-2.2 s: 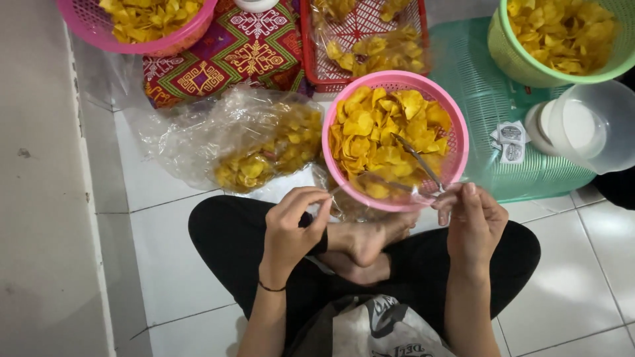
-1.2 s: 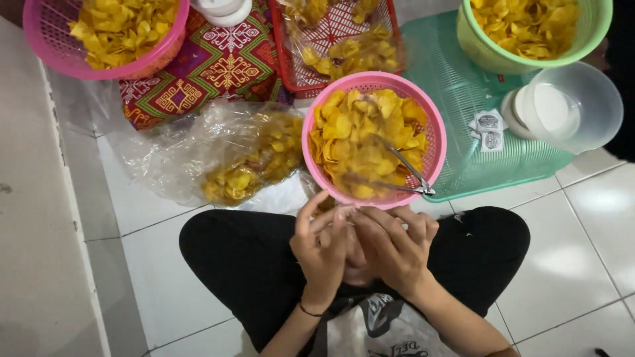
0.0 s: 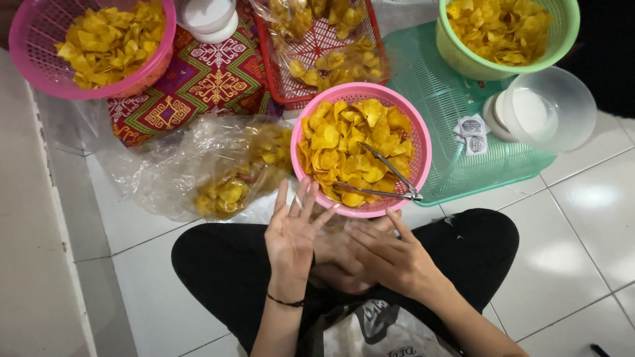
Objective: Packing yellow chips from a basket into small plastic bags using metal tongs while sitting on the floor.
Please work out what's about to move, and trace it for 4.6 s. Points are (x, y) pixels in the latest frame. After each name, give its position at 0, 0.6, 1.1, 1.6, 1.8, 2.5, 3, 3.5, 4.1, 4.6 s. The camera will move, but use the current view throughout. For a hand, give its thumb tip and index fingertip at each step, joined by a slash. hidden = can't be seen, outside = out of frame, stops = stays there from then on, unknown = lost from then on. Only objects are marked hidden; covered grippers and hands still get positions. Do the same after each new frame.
small clear plastic bag: (329, 220) (319, 210) (308, 210) (304, 213) (318, 218) (315, 200) (299, 207) (283, 208) stops
metal tongs: (385, 181) (385, 181) (385, 181) (385, 181) (385, 181) (385, 181) (385, 181) (382, 176) (393, 168) (404, 183)
left hand: (287, 206)/(285, 179) (292, 202)/(292, 170) (288, 199)/(277, 164) (251, 189)/(270, 163) (304, 198)/(297, 163) (313, 201)/(315, 175) (259, 190)/(248, 171) (240, 199)/(233, 183) stops
right hand: (361, 262)/(354, 245) (358, 274)/(336, 243) (365, 276)/(334, 243) (364, 270)/(338, 239) (364, 273)/(335, 240) (337, 288)/(331, 236) (388, 216)/(387, 195) (382, 197)/(392, 162) (402, 180)/(398, 164) (420, 195)/(416, 180)

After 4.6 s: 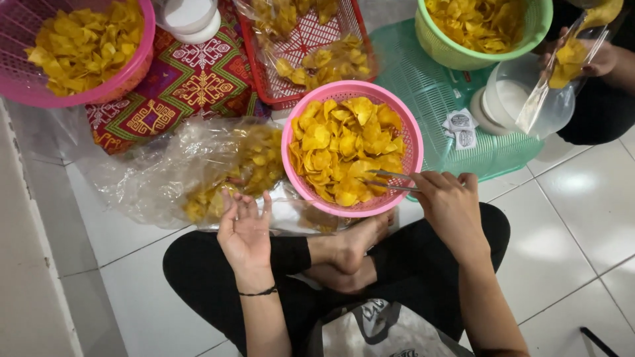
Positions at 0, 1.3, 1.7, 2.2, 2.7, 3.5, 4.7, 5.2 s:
small clear plastic bag: (276, 212) (285, 203) (285, 195) (298, 205) (305, 199) (307, 198) (322, 197) (333, 195)
metal tongs: (399, 181) (443, 186) (427, 212) (390, 207) (361, 209) (369, 212) (358, 213) (356, 213)
yellow chip: hidden (377, 165) (355, 202) (327, 201) (307, 195) (312, 198) (302, 188) (316, 184)
left hand: (234, 206)/(224, 190) (245, 191)/(233, 175) (252, 190)/(230, 168) (275, 188)/(252, 164) (294, 184)/(271, 159) (294, 185)/(275, 162) (314, 187)/(297, 162) (314, 182)/(317, 160)
right hand: (415, 193)/(411, 178) (464, 205)/(468, 182) (459, 236)/(455, 205) (421, 224)/(414, 196) (392, 223)/(381, 207) (409, 222)/(398, 207) (387, 235)/(383, 209) (384, 228)/(379, 204)

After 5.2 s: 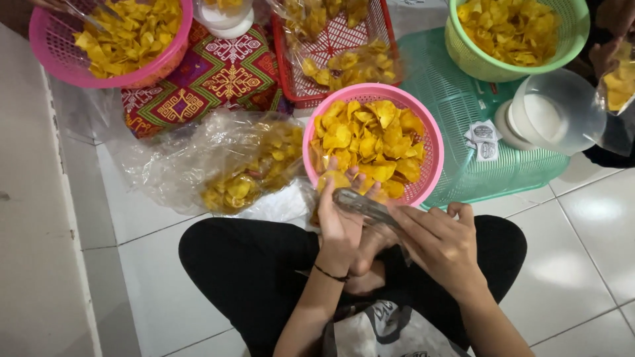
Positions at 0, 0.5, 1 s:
small clear plastic bag: (349, 193) (336, 199) (294, 192)
metal tongs: (373, 209) (387, 212) (424, 184)
yellow chip: (333, 180) (315, 184) (269, 188)
left hand: (332, 178)/(336, 158) (302, 178)/(298, 180) (252, 183)/(247, 174)
right hand: (398, 228)/(395, 204) (419, 235)/(416, 211) (444, 202)/(444, 183)

